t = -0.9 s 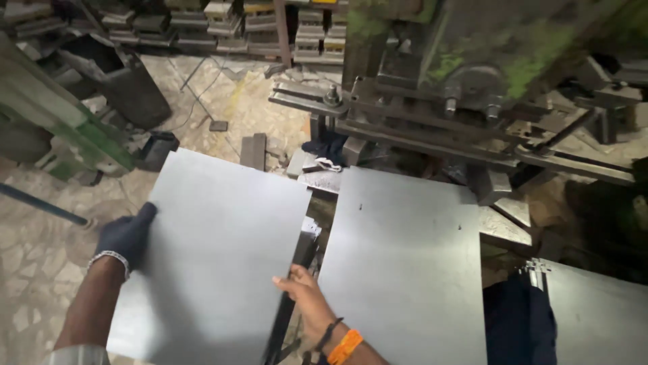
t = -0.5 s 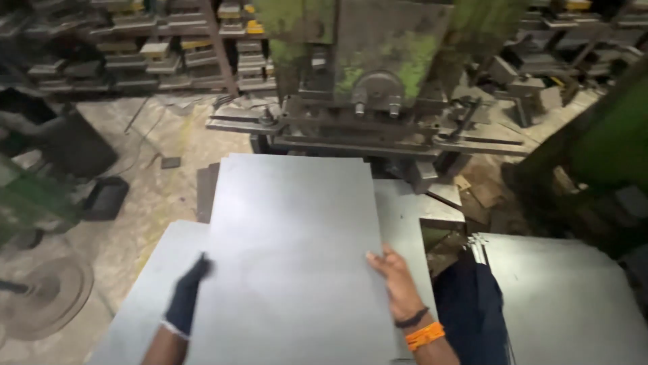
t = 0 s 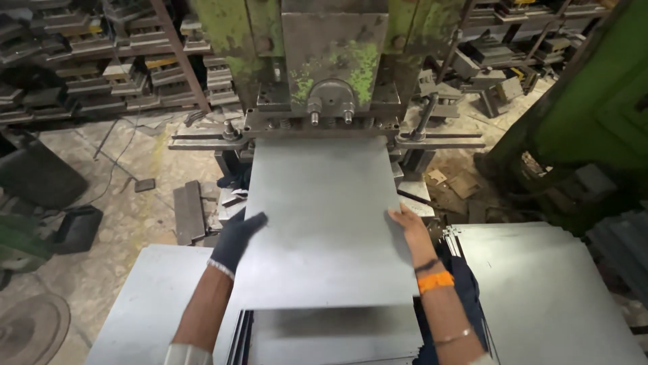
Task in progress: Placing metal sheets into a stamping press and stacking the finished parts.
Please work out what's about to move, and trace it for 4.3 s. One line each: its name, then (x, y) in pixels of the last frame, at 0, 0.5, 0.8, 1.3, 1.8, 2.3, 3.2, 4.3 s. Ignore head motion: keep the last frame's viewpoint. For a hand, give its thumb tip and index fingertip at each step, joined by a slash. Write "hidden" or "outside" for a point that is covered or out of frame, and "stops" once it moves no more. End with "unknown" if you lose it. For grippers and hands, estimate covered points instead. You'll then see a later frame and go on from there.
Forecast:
flat grey metal sheet: (324, 221) (321, 193) (321, 190) (321, 188) (326, 188) (324, 191) (328, 211) (327, 275)
left hand: (264, 216)/(253, 206) (272, 175)/(261, 176) (276, 171)/(266, 172) (275, 172)/(266, 172) (281, 166)/(269, 171) (279, 169)/(262, 169) (275, 202)/(257, 200) (275, 248)/(256, 238)
right hand: (387, 210)/(389, 204) (374, 169)/(378, 163) (379, 169)/(382, 165) (379, 168)/(380, 164) (383, 170)/(383, 166) (380, 170)/(380, 169) (386, 202)/(389, 186) (377, 266)/(394, 244)

